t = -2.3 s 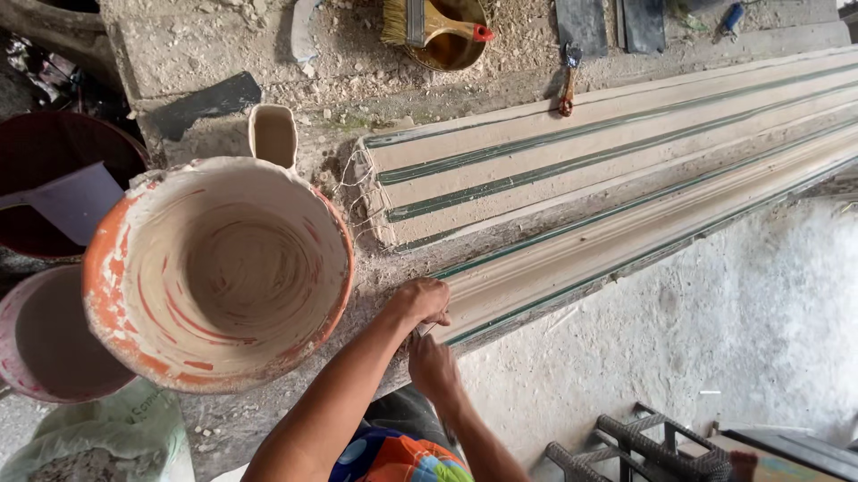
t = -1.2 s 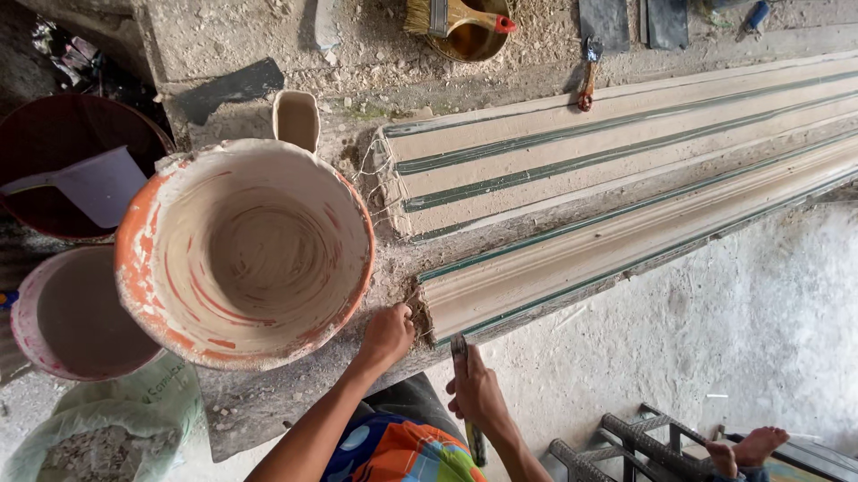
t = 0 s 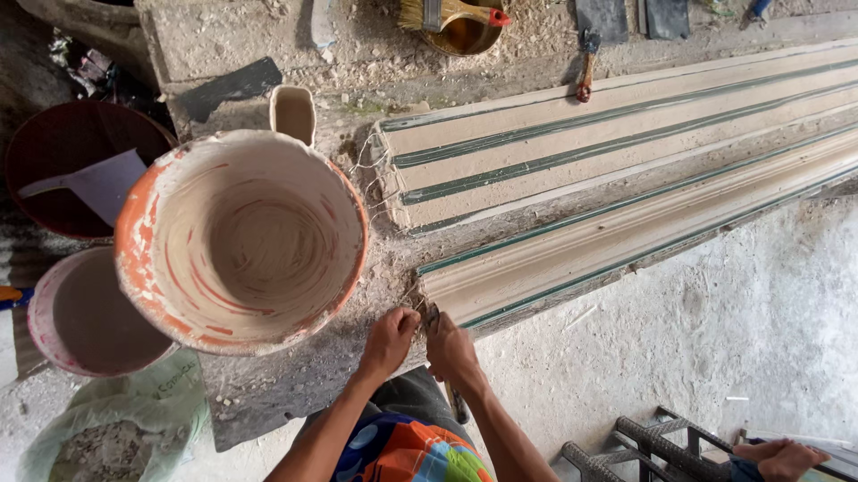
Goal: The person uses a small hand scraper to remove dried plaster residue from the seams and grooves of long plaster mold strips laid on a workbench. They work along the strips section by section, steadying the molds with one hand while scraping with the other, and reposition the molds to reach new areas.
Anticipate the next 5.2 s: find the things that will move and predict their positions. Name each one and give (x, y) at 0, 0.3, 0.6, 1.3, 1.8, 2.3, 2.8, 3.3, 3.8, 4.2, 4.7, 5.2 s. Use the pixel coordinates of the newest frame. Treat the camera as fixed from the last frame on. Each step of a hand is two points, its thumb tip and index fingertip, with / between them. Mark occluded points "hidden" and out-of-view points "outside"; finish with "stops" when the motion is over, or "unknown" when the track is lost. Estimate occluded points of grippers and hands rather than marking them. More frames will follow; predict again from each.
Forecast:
putty knife with grey and yellow handle: (446, 368) (423, 358) (424, 360) (442, 359) (447, 365) (451, 327) (444, 335) (501, 351) (415, 362) (411, 394) (386, 367) (365, 329)
left hand: (420, 318)/(417, 323) (418, 307)/(412, 311) (407, 303)/(407, 305) (425, 341)/(432, 350) (409, 329)/(413, 316) (409, 290)/(415, 287) (407, 283)/(416, 274) (422, 339)/(409, 276) (417, 265)/(415, 256) (406, 261)/(408, 250) (379, 257)/(389, 254) (355, 273)/(362, 257)
right hand: (434, 316)/(430, 328) (417, 321)/(424, 326) (418, 314)/(423, 321) (420, 310)/(425, 319) (424, 312)/(430, 309) (415, 298)/(416, 309) (410, 287)/(418, 296) (478, 327)/(483, 305) (405, 365)/(411, 339) (395, 385)/(401, 350) (376, 370)/(379, 350) (360, 337)/(358, 312)

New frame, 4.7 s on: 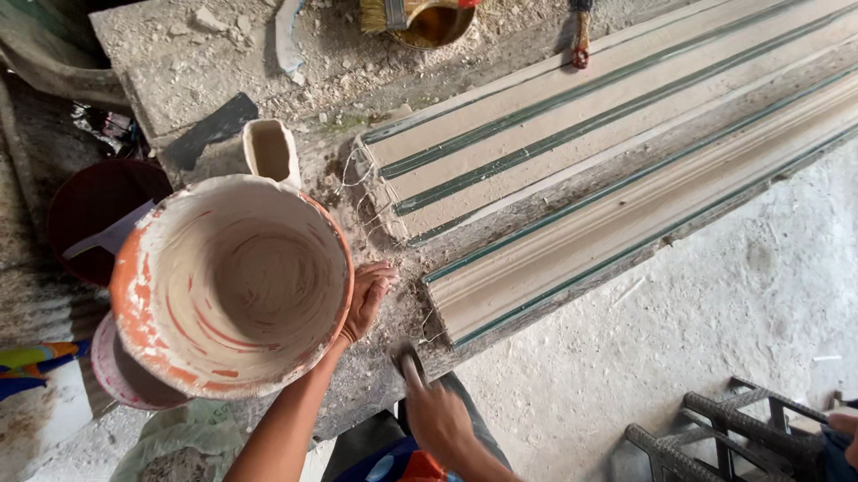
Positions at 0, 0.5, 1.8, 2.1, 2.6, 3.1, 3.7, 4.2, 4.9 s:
putty knife with grey and yellow handle: (417, 382) (389, 345) (453, 402) (417, 322) (415, 334) (423, 380) (471, 358) (511, 340) (481, 118)
left hand: (387, 273)/(399, 267) (367, 291)/(372, 274) (423, 285)/(423, 265) (402, 270)/(410, 253) (410, 281)/(418, 259) (415, 287)/(422, 261) (375, 359)/(370, 340) (400, 321)/(393, 312) (429, 305)/(402, 284)
right hand: (407, 386)/(408, 364) (386, 354)/(382, 328) (453, 430)/(451, 393) (409, 331)/(412, 300) (407, 346)/(422, 319) (420, 399)/(423, 365) (473, 424)/(478, 390) (514, 357)/(513, 335) (489, 129)/(470, 120)

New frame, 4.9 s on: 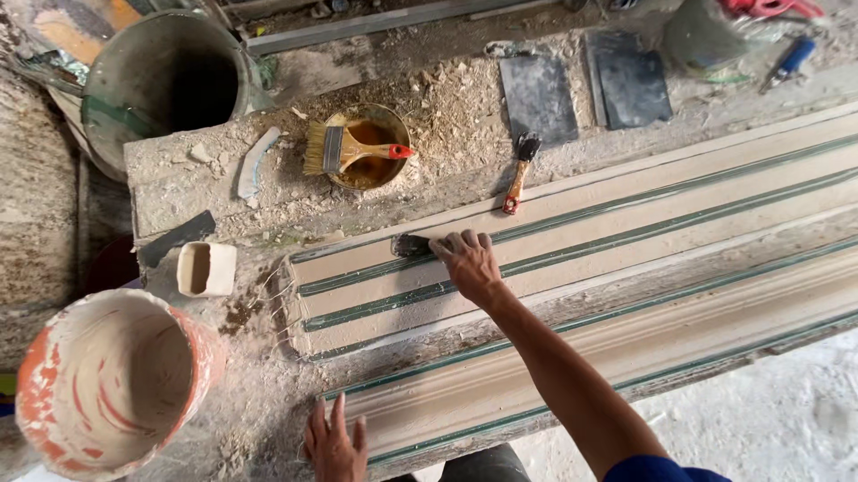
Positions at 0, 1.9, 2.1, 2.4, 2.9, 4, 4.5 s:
putty knife with grey and yellow handle: (432, 246) (427, 258) (427, 258) (427, 258) (427, 258) (427, 258) (460, 127)
small scraper with wooden red-tipped handle: (520, 174) (520, 174) (520, 174) (520, 174) (520, 174) (520, 174) (576, 197)
right hand: (447, 253)/(430, 243) (564, 307)/(562, 310) (614, 218)/(601, 235) (772, 21)/(739, 51) (760, 2)/(748, 17) (524, 164)/(525, 164) (573, 237)/(586, 198)

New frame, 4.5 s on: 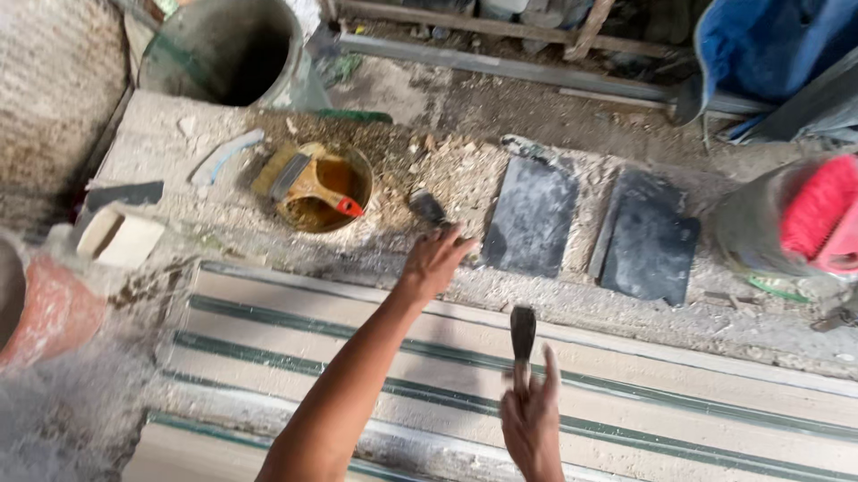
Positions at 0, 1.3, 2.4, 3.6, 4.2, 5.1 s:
putty knife with grey and yellow handle: (440, 224) (450, 239) stops
small scraper with wooden red-tipped handle: (521, 359) (201, 398) (189, 405) (196, 390) (208, 380) (216, 379)
orange plaster-coated bucket: (40, 305) (40, 305) (40, 305) (40, 305) (40, 305) (22, 327)
left hand: (447, 258)/(473, 236) (266, 349)/(248, 359) (266, 351)/(259, 361) (219, 353)/(224, 364) (239, 420)/(238, 414) (33, 396)/(62, 373)
right hand: (514, 392)/(549, 356) (220, 432)/(228, 394) (202, 413)/(220, 401) (203, 407)/(219, 385) (225, 397)/(239, 376) (225, 399)/(243, 372)

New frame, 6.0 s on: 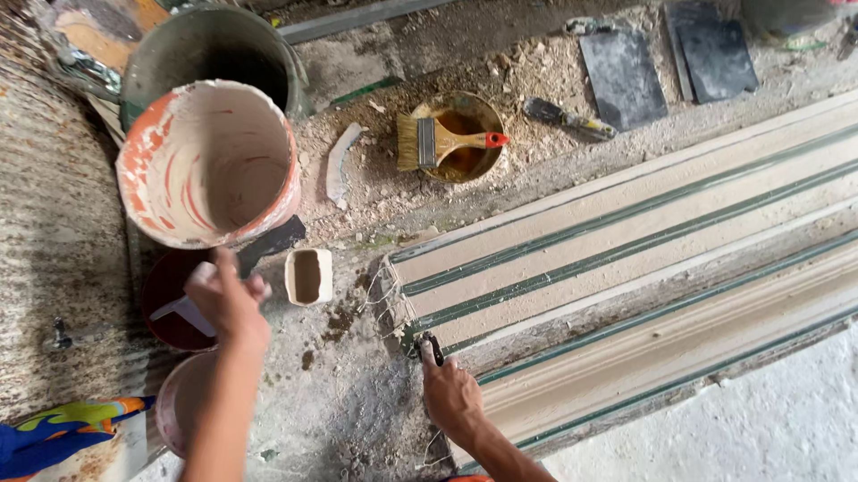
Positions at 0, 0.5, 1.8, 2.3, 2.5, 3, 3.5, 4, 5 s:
small scraper with wooden red-tipped handle: (430, 352) (431, 344) (426, 320) (427, 318) (429, 327) (426, 305) (414, 295) (412, 315) (422, 325)
left hand: (222, 250)/(221, 261) (404, 323)/(401, 332) (395, 295)/(399, 306) (394, 298)/(404, 309) (391, 298)/(402, 307) (435, 335)/(439, 337) (396, 324)/(393, 319) (418, 264)/(416, 268) (400, 259)/(397, 271)
right hand: (438, 375)/(428, 350) (425, 358)/(421, 334) (424, 331)/(421, 316) (421, 325)/(418, 308) (425, 336)/(424, 316) (421, 315)/(420, 300) (412, 315)/(413, 296) (401, 322)/(404, 304) (416, 328)/(417, 314)

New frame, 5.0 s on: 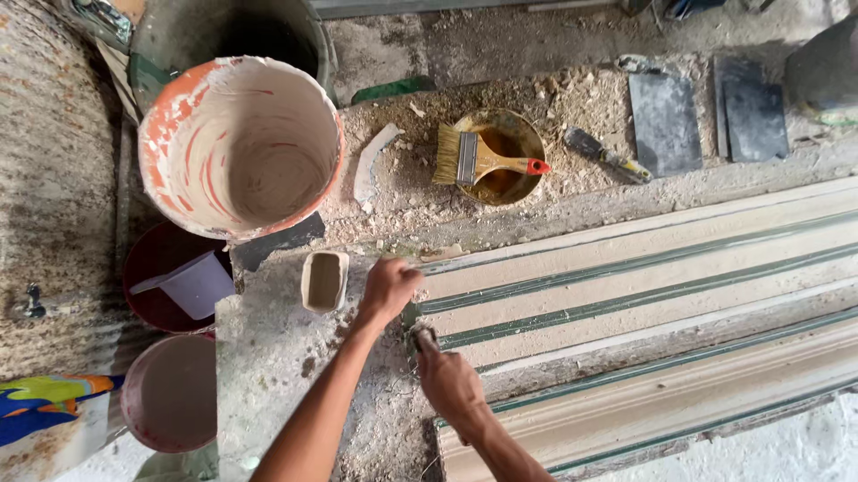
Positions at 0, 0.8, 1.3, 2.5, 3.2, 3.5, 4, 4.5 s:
small scraper with wooden red-tipped handle: (426, 343) (422, 306) (425, 297) (420, 334) (414, 337) (428, 322) (452, 374) (443, 399)
left hand: (414, 273)/(409, 284) (396, 281)/(397, 282) (431, 330)/(432, 325) (430, 281)/(427, 286) (427, 275)/(421, 277) (395, 274)/(386, 286) (411, 346)/(402, 369) (421, 335)/(409, 354)
right hand: (421, 346)/(422, 330) (413, 306)/(416, 285) (423, 300)/(420, 283) (420, 346)/(420, 334) (410, 341)/(406, 316) (418, 331)/(424, 311) (451, 390)/(448, 366) (440, 413)/(436, 387)

